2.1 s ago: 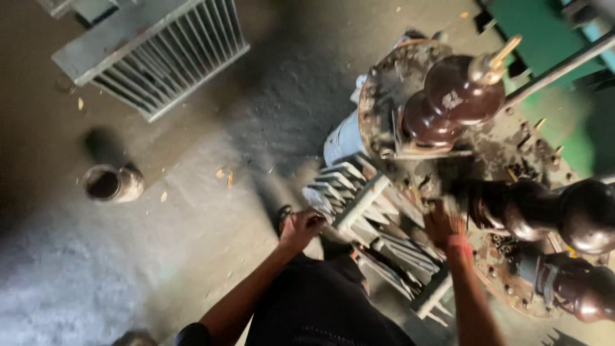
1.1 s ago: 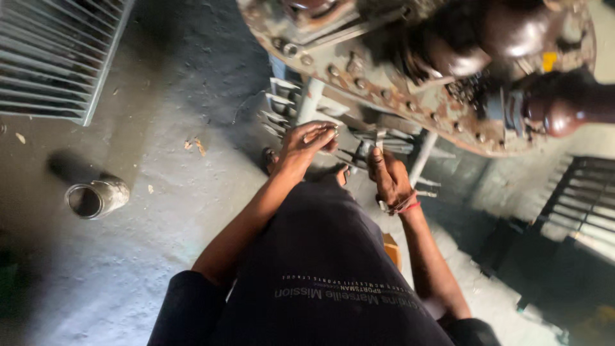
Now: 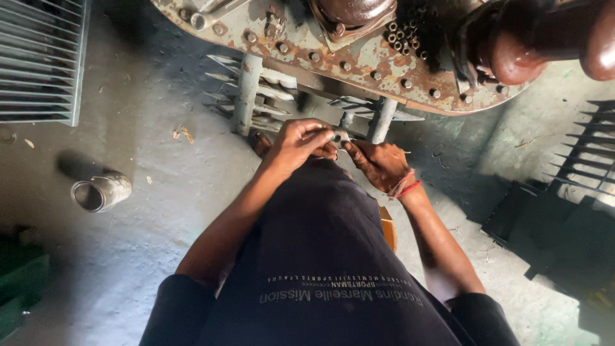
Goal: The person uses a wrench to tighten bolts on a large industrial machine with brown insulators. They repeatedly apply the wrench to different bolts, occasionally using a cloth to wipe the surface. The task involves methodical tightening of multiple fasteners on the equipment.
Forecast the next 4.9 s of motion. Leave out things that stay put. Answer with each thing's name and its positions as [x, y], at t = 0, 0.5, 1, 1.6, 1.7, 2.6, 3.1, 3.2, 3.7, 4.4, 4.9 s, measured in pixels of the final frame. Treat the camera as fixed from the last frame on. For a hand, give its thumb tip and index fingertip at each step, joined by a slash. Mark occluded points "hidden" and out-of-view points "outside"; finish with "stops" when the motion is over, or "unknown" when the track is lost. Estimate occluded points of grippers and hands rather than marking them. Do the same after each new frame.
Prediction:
open-end steel wrench: [354, 141] [335, 138] [371, 134] [374, 137] [374, 138] [366, 130] [348, 114] [335, 103] [294, 19] [298, 14] [296, 4]
left hand: [330, 134]/[335, 134] [327, 131]/[328, 131] [296, 59]/[297, 62] [303, 66]/[306, 72] [301, 76]/[297, 73] [247, 34]/[248, 33] [285, 47]/[279, 36] [282, 44]/[281, 37] [283, 36]/[283, 34] [290, 35]/[286, 28] [285, 35]/[287, 30]
right hand: [347, 150]/[351, 152] [348, 143]/[346, 135] [363, 137]/[371, 152] [369, 141]/[376, 159] [367, 138]/[375, 156] [361, 131]/[366, 138] [338, 113]/[347, 120] [329, 105]/[328, 97] [280, 17]/[297, 26] [280, 9]/[306, 36] [278, 2]/[304, 26]

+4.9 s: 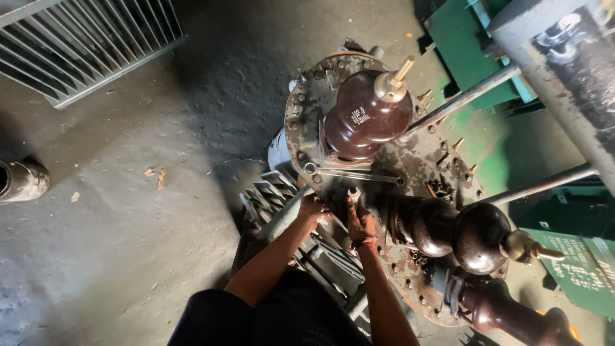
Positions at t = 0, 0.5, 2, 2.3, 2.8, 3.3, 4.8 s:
open-end steel wrench: [355, 199] [354, 198] [360, 192] [363, 190] [330, 229] [277, 211] [317, 219]
long steel ring wrench: [355, 175] [355, 175] [355, 175] [355, 175] [355, 175] [355, 175] [337, 245]
left hand: [324, 195]/[327, 193] [328, 198]/[321, 199] [334, 194]/[337, 193] [334, 187]/[336, 180] [328, 223]/[334, 226] [280, 209]/[284, 200] [309, 223]/[320, 213]
right hand: [347, 193]/[350, 211] [345, 193]/[348, 208] [351, 185]/[356, 205] [355, 184]/[353, 207] [358, 206]/[362, 199] [342, 178]/[335, 178] [337, 260]/[328, 259]

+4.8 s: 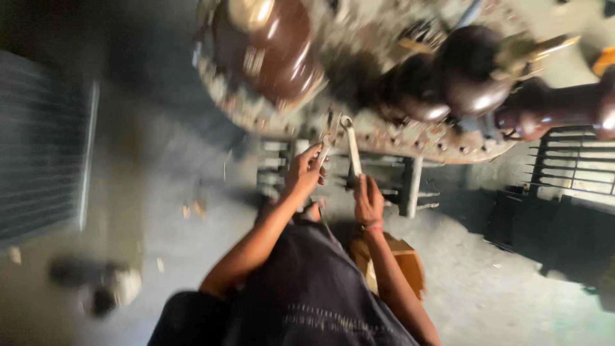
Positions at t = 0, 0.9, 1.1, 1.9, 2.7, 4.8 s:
open-end steel wrench: [325, 151] [312, 109] [309, 99] hidden hidden hidden
long steel ring wrench: [355, 161] [367, 134] [350, 138] stops
left hand: [321, 160]/[323, 143] [280, 100]/[284, 84] [301, 111]/[304, 100] [472, 220]/[475, 213] [564, 284]/[560, 283] unknown
right hand: [366, 171]/[359, 175] [313, 157]/[326, 144] [334, 213]/[342, 203] [404, 295]/[397, 299] [400, 328]/[386, 325] outside

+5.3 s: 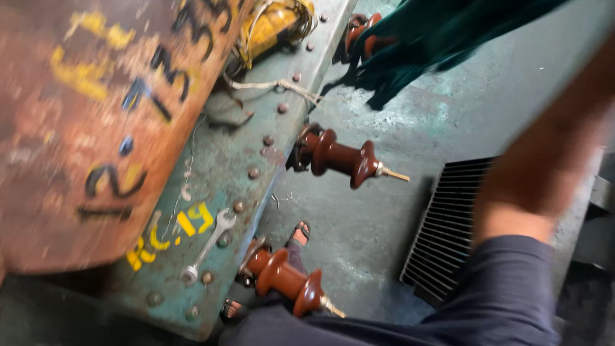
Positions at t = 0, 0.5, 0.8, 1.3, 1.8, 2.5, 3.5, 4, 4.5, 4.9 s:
teal cloth: [447, 38] [553, 312] outside outside outside outside outside outside outside outside
right hand: [466, 18]/[465, 9] [489, 257]/[484, 216] outside outside outside outside outside outside outside outside

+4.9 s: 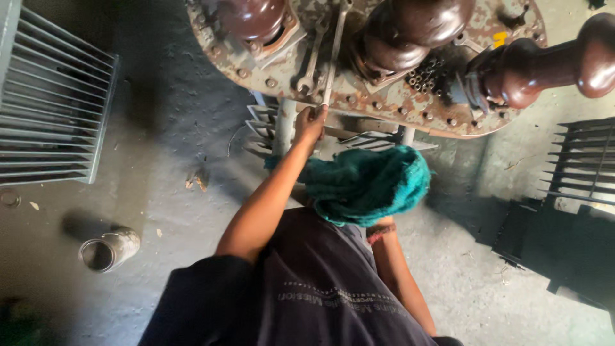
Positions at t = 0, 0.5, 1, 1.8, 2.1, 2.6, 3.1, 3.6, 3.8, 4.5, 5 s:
open-end steel wrench: [312, 60] [312, 60] [312, 60] hidden hidden [305, 238] [280, 230] [258, 228] [285, 221] [288, 151] [311, 140]
long steel ring wrench: [333, 56] [294, 189] [392, 133] [384, 153] [392, 153] [333, 243] [327, 225] [302, 207] [322, 200] [405, 176] [373, 189]
teal cloth: [367, 183] [315, 138] [347, 174] [345, 182] [356, 184] [375, 210] [563, 285] [386, 173] [384, 171] stops
left hand: [328, 99]/[323, 112] [280, 203]/[282, 200] [306, 136]/[301, 127] [319, 187]/[330, 172] [317, 214]/[321, 198] [299, 259]/[293, 250] [275, 252]/[261, 251] [265, 249]/[254, 253] [291, 242]/[284, 245] [290, 140]/[296, 142] [308, 106]/[310, 107]
right hand: [371, 167]/[360, 156] [324, 138]/[320, 129] [331, 179]/[331, 169] [335, 187]/[338, 173] [334, 195]/[338, 180] [404, 229]/[395, 213] [539, 275]/[544, 266] [368, 190]/[397, 171] [366, 184]/[384, 173] [381, 187]/[385, 203] [373, 208]/[384, 225]

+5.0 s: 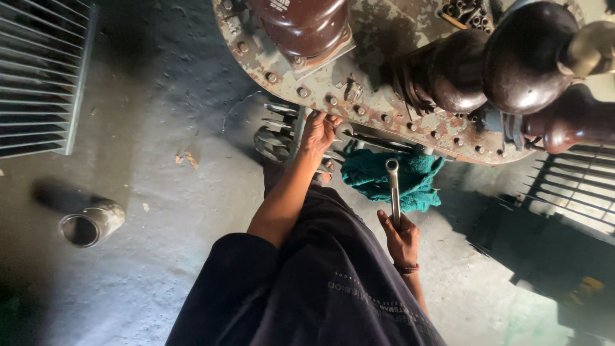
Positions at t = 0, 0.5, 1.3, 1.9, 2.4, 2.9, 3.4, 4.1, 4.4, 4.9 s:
open-end steel wrench: [332, 139] [304, 152] [317, 142] [309, 148] [324, 148] [325, 159] [328, 151] [317, 152] [315, 146] [312, 145]
long steel ring wrench: [395, 204] [389, 190] [384, 195] [368, 190] [367, 180] [377, 135] [351, 151] [373, 137] [357, 144] [344, 142]
left hand: [328, 98]/[329, 98] [300, 86]/[301, 89] [324, 132]/[322, 130] [323, 120]/[330, 117] [327, 119]/[325, 119] [342, 100]/[333, 99] [334, 99]/[326, 102] [324, 91]/[314, 96] [320, 86]/[319, 95] [322, 82]/[314, 87]
right hand: [383, 212]/[392, 229] [378, 203]/[386, 212] [387, 199]/[377, 210] [375, 197]/[368, 215] [371, 172]/[371, 189] [363, 134]/[376, 147] [356, 141]/[360, 156] [348, 145]/[347, 135] [340, 136]/[341, 136] [333, 129]/[340, 139]

